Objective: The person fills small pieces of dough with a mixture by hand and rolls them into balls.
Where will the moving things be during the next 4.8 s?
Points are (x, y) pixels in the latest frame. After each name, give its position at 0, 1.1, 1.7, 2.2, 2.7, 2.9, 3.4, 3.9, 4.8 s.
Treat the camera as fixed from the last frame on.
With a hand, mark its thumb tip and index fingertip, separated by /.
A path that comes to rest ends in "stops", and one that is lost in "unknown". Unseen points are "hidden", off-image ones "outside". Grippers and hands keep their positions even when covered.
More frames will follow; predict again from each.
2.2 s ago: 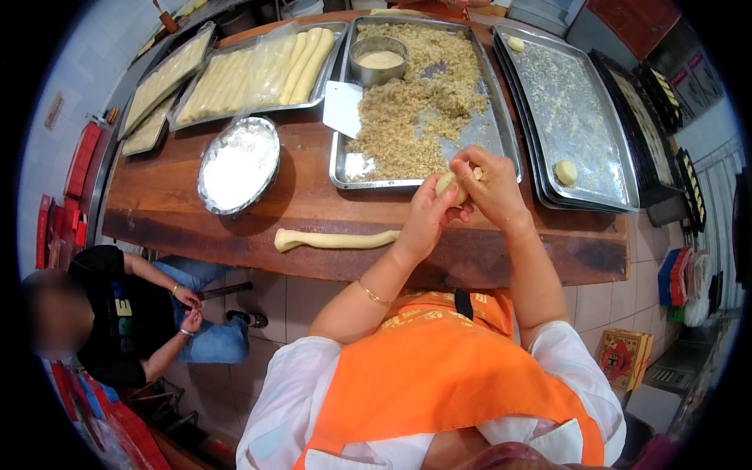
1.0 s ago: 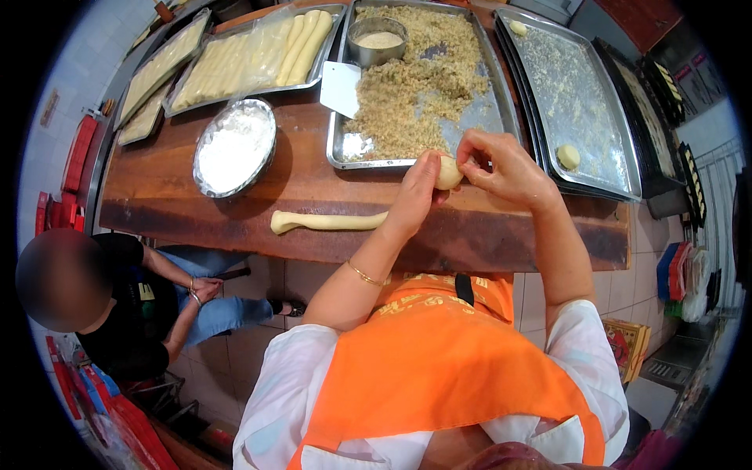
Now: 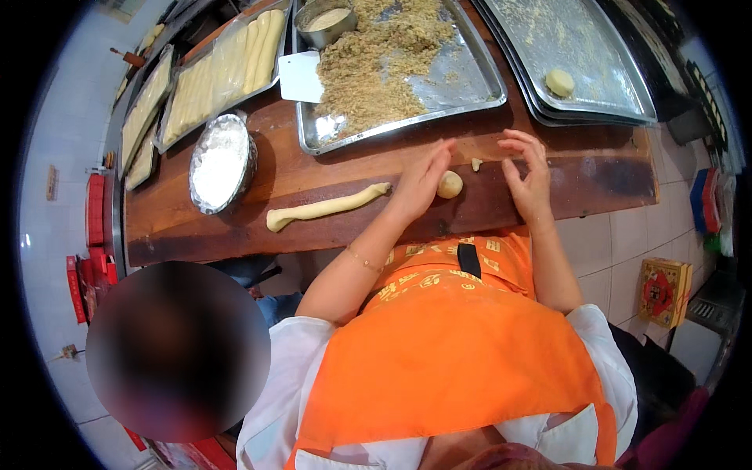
filled dough ball: (449, 184) (452, 183) (493, 139) (589, 91) stops
long dough roll: (328, 207) (328, 207) (328, 207) (328, 207) (327, 207) (327, 205) (310, 208) (303, 213) (345, 198)
dough piece for a wrapper: hidden hidden hidden hidden hidden hidden hidden (389, 186) (429, 177)
left hand: (443, 156)/(450, 142) (462, 191)/(460, 152) (426, 136)/(461, 139) (390, 155)/(419, 154) (353, 207)/(352, 181) (351, 210)/(348, 190) (342, 208)/(341, 197) (355, 210)/(351, 194) (312, 198)/(313, 196)
right hand: (507, 161)/(505, 147) (517, 177)/(513, 171) (488, 158)/(493, 114) (585, 100)/(589, 75) (561, 77)/(558, 71) (436, 151)/(432, 144) (351, 208)/(352, 194) (381, 186)/(385, 201) (408, 176)/(405, 178)

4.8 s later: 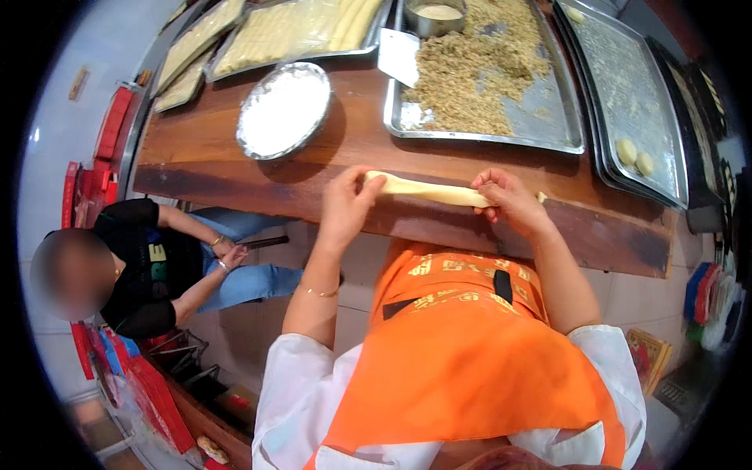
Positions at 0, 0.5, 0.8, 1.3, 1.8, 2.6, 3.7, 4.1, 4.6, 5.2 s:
long dough roll: (423, 189) (411, 185) (411, 185) (411, 185) (402, 183) (398, 184) (405, 184) stops
dough piece for a wrapper: (495, 195) (513, 198) (515, 203) (503, 206) (497, 208) (514, 214) (511, 226) (510, 230) (506, 209) (513, 205)
left hand: (379, 178)/(377, 176) (408, 173)/(400, 158) (500, 200)/(508, 191) (489, 197)/(492, 190) (442, 196)/(452, 178) (438, 192)/(440, 183) (532, 200)/(541, 164) (536, 209)/(548, 168) (546, 199)/(560, 170) (429, 196)/(433, 185)
right hand: (480, 188)/(472, 189) (544, 199)/(546, 194) (538, 199)/(540, 194) (516, 206)/(519, 201) (506, 204)/(507, 198) (446, 194)/(448, 180) (571, 188)/(570, 180) (581, 180)/(580, 171) (571, 198)/(570, 188) (444, 192)/(444, 170)

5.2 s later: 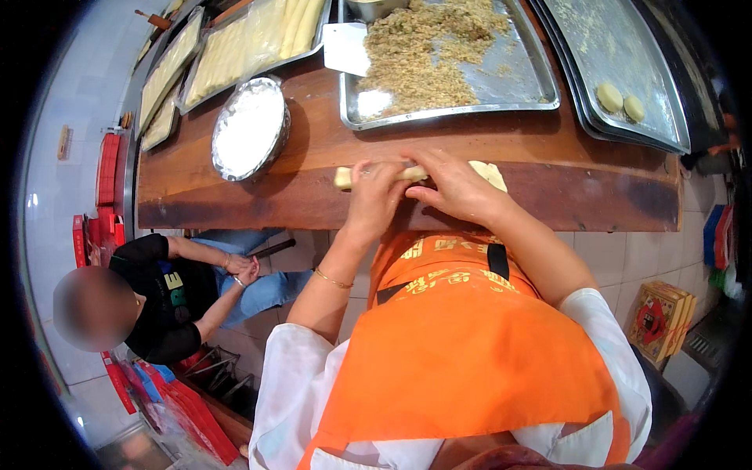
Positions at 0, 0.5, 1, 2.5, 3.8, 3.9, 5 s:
dough piece for a wrapper: (489, 175) (489, 175) (482, 183) (486, 197) (426, 179) stops
left hand: (402, 183)/(404, 171) (414, 183)/(417, 175) (420, 189)/(423, 161) (534, 165)/(539, 127) (418, 171)/(438, 145) (413, 172)/(434, 148) (418, 172)/(435, 156)
right hand: (412, 178)/(408, 155) (426, 183)/(421, 167) (487, 174)/(487, 159) (563, 151)/(559, 140) (463, 32)/(470, 3) (460, 29)/outside (458, 19)/(465, 34)

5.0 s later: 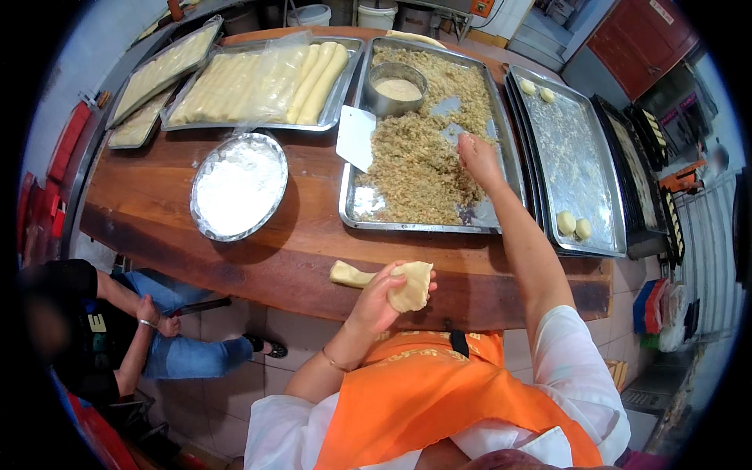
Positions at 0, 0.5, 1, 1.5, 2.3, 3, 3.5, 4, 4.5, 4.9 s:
dough piece for a wrapper: (409, 287) (411, 282) (410, 282) (406, 242) (432, 183) (427, 192) (427, 212) (402, 203) (419, 207) (428, 206)
left hand: (403, 276)/(416, 263) (401, 271)/(422, 256) (399, 270)/(420, 255) (405, 232)/(408, 216) (431, 169)/(437, 164) (410, 161)/(440, 162) (407, 176)/(419, 182) (394, 186)/(408, 183) (404, 189)/(421, 186) (411, 186)/(430, 180)
right hand: (457, 136)/(457, 149) (468, 132)/(460, 149) (474, 136)/(466, 154) (485, 141)/(472, 155) (445, 181)/(444, 167) (438, 188)/(442, 179) (429, 206)/(427, 179) (474, 206)/(477, 189) (472, 193)/(474, 184) (442, 209)/(438, 193)

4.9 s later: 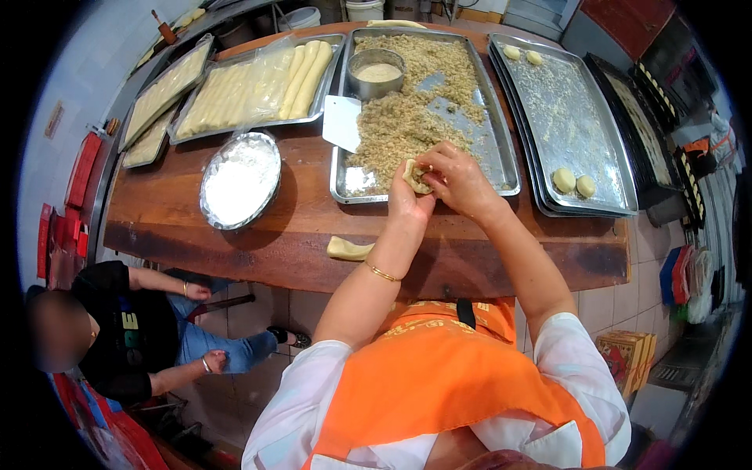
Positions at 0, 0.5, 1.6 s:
right hand: (428, 177)/(420, 161) (424, 186)/(415, 179) (443, 150)/(446, 123)

